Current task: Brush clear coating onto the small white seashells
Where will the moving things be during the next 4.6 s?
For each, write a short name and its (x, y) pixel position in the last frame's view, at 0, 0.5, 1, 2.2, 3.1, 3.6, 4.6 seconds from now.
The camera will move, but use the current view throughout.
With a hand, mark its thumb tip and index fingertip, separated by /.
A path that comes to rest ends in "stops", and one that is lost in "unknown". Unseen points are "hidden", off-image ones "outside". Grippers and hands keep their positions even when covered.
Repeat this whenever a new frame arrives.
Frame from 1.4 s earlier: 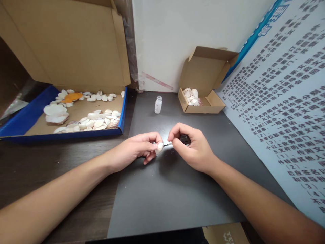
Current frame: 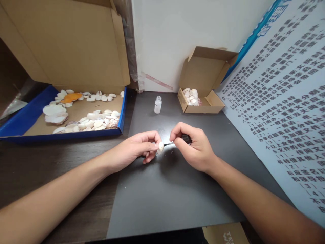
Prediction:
small white seashell: (161, 146) (161, 145) (160, 144) (159, 140) (159, 140) (158, 139) (160, 139)
left hand: (161, 147)/(157, 149) (161, 145)/(157, 147) (161, 143)/(158, 146) (160, 138)/(156, 141) (159, 137)/(155, 140) (159, 136)/(155, 140) (163, 137)/(156, 143)
right hand: (176, 140)/(173, 144) (176, 139)/(173, 144) (178, 139)/(174, 145) (173, 136)/(169, 140) (171, 136)/(167, 135) (173, 135)/(169, 135) (174, 134)/(169, 138)

